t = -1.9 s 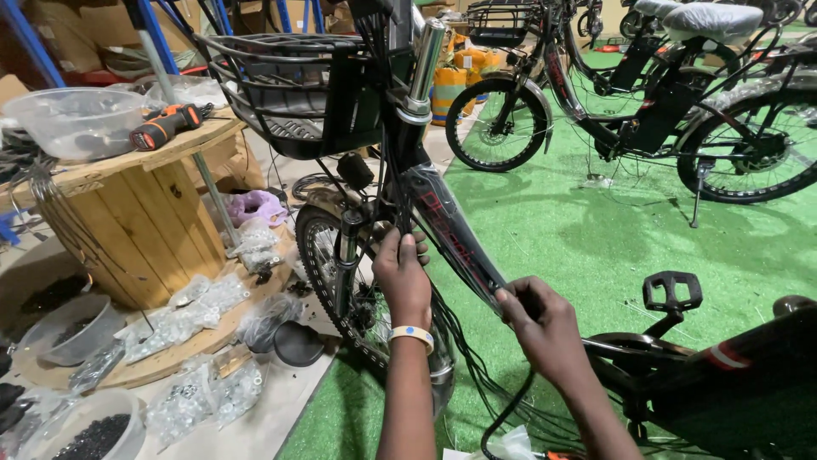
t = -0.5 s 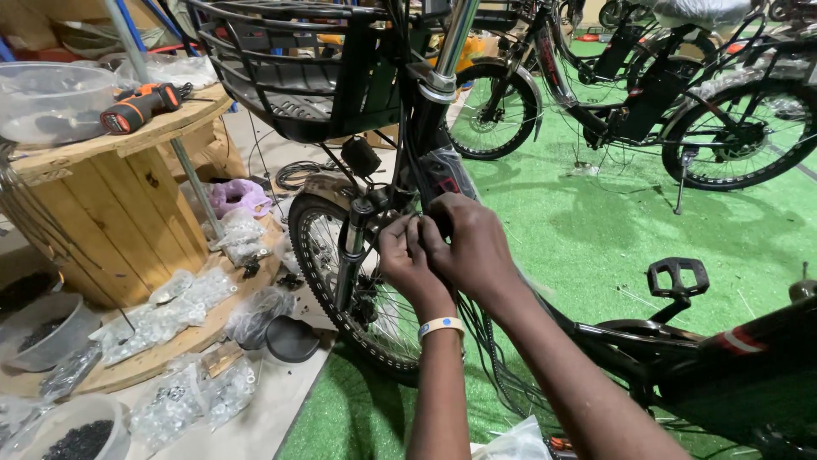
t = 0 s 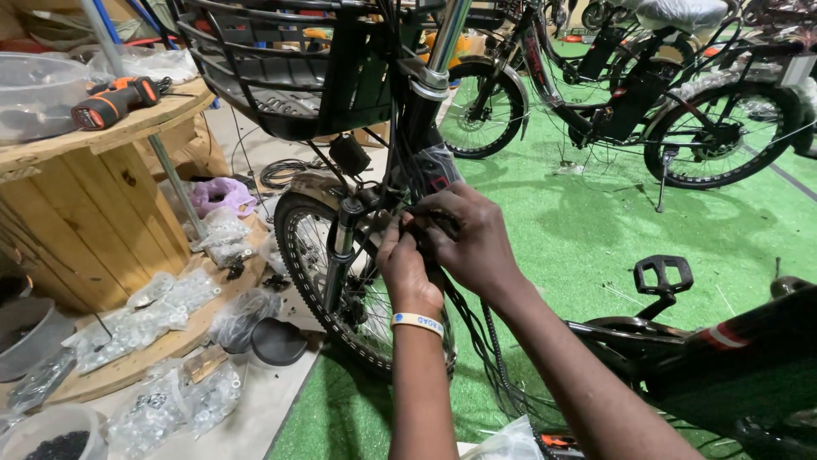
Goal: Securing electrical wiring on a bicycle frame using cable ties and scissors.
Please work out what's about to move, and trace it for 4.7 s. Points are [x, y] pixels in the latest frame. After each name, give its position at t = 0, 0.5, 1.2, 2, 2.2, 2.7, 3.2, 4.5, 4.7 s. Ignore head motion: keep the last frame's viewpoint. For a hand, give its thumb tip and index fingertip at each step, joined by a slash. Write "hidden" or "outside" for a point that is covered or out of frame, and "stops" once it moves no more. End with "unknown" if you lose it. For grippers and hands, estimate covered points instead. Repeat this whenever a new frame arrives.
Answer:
black spiral cable wrap: [493, 339] [500, 333] [422, 227] [417, 230] [419, 224] [429, 229] [469, 242] [547, 278] [558, 247]
bundle of black bicycle cables: [470, 322] [468, 316] [462, 338] [467, 347] [477, 348] [470, 328] [469, 321] [481, 351] [480, 353]
left hand: [409, 216]/[412, 208] [408, 215]/[408, 209] [404, 206]/[405, 205] [403, 208]/[399, 207] [408, 209]/[409, 219] [418, 231]/[422, 221] [416, 212]/[421, 216] [421, 216]/[411, 208] [422, 217]/[412, 210]
right hand: [424, 228]/[414, 213] [430, 220]/[423, 213] [426, 227]/[422, 218] [419, 218]/[418, 217] [421, 219]/[422, 214] [426, 213]/[424, 211] [490, 271]/[501, 263] [641, 195]/[659, 199] [676, 259]/[694, 243]

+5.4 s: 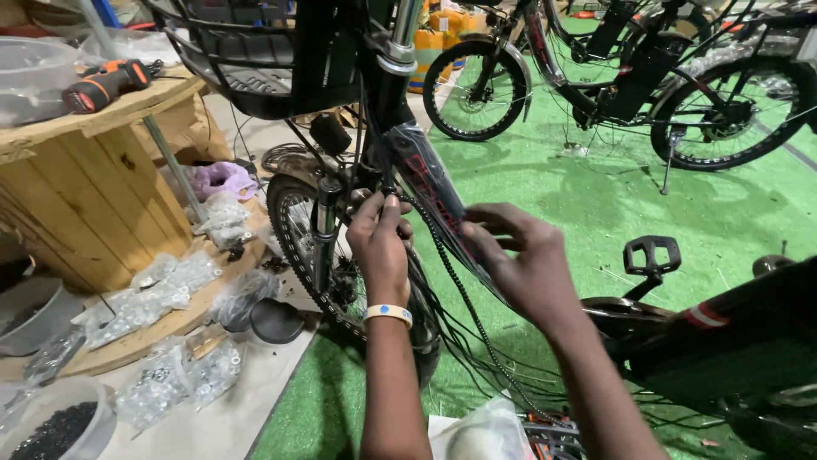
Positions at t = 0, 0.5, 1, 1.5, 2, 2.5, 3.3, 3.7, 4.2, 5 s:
black spiral cable wrap: [457, 281] [463, 312] [389, 197] [390, 208] [444, 300] [653, 270] [550, 347] [603, 361] [580, 355] [543, 345]
bundle of black bicycle cables: [440, 313] [412, 294] [394, 302] [411, 294] [435, 319] [596, 382] [515, 453] stops
left hand: [392, 201]/[398, 192] [385, 197]/[389, 194] [377, 202]/[377, 192] [370, 198]/[394, 199] [408, 204]/[404, 197] [421, 209]/[411, 189] [443, 231]/[438, 207] [570, 310]/[591, 310] [644, 413]/[662, 417] [636, 408]/[621, 391]
right hand: [464, 231]/[463, 214] [398, 202]/[398, 197] [398, 209]/[394, 198] [405, 201]/[402, 201] [446, 391]/[458, 403] outside [705, 418]/[697, 385] [696, 436]/[686, 434] outside outside

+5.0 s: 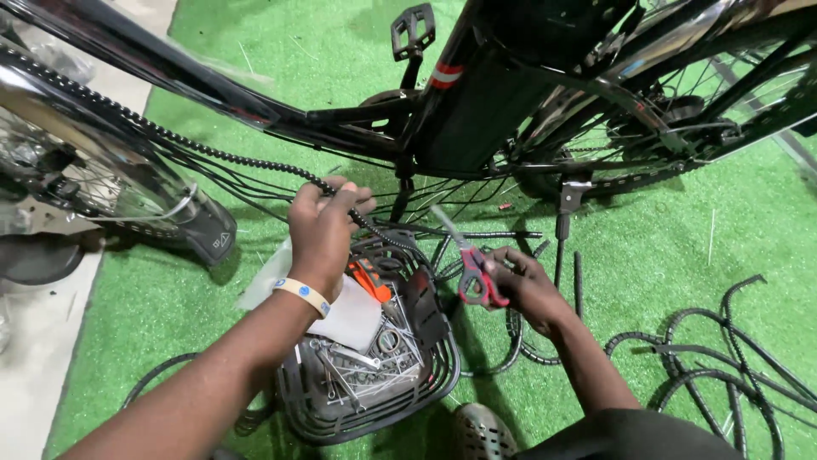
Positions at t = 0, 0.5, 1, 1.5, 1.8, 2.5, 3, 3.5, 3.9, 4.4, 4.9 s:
black spiral cable wrap: [243, 158] [171, 163] [52, 87] outside outside outside outside outside [2, 89] outside outside
red-handled scissors: [472, 268] [356, 228] [307, 170] [96, 82] [59, 97] outside [3, 116] [14, 120] [82, 133] [227, 165] [209, 173]
black spiral wrap offcut: hidden hidden hidden hidden hidden hidden hidden hidden hidden [254, 242] [218, 161]
left hand: [359, 192]/[354, 183] [351, 194]/[358, 213] [194, 137]/[191, 140] [58, 120]/[82, 106] [62, 137]/[91, 136] [94, 156]/[125, 160] [94, 162]/[128, 167] [96, 164]/[135, 173] [129, 184]/[160, 183] [143, 148]/[172, 140] [128, 99]/[150, 102]
right hand: [490, 264]/[485, 264] [383, 230]/[388, 218] [324, 201]/[319, 189] [183, 131]/[192, 119] [172, 115]/[196, 116] [111, 136]/[160, 116] [101, 159]/[162, 125] [106, 163]/[167, 128] [173, 161]/[194, 144] [239, 199]/[267, 203] [223, 216]/[241, 198]

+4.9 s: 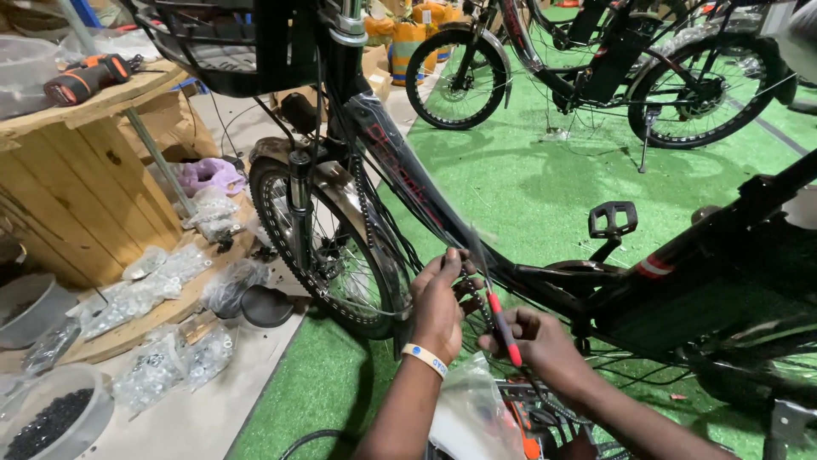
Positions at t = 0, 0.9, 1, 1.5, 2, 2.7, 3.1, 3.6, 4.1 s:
black spiral cable wrap: [364, 204] [364, 204] [364, 204] [365, 188] [355, 169] [358, 167] [355, 165] [359, 161] [364, 161]
red-handled scissors: [497, 313] [522, 359] [521, 387] hidden hidden hidden hidden hidden hidden
black spiral wrap offcut: [477, 296] [465, 412] [465, 412] [465, 412] hidden hidden hidden hidden hidden
bundle of black bicycle cables: [406, 249] [406, 249] [406, 249] [406, 249] [415, 267] [397, 267] [399, 265] [404, 258] [412, 263]
left hand: [455, 252]/[466, 256] [439, 287]/[436, 286] [412, 257]/[408, 257] [348, 196]/[350, 181] [362, 179]/[364, 163] [349, 172]/[354, 169] [346, 181]/[345, 174] [332, 172]/[342, 174] [362, 185]/[368, 179]
right hand: [481, 342]/[497, 332] [545, 381]/[537, 374] [537, 404]/[540, 392] [463, 380]/[454, 375] [344, 173]/[362, 165] [365, 170]/[366, 163] [352, 171]/[354, 166] [356, 170]/[355, 176] [363, 157]/[366, 154]

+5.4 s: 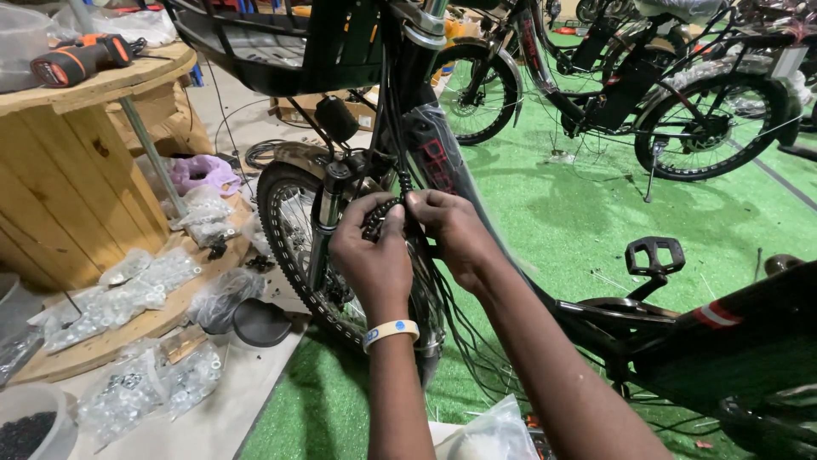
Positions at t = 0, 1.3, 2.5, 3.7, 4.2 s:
left hand: [394, 210]/[387, 198] [410, 206]/[406, 193] [405, 206]/[418, 217] [399, 221]/[397, 221] [398, 208]/[414, 227]
right hand: [405, 199]/[404, 208] [421, 201]/[424, 190] [420, 190]/[420, 195] [413, 213]/[405, 204] [409, 216]/[414, 208]

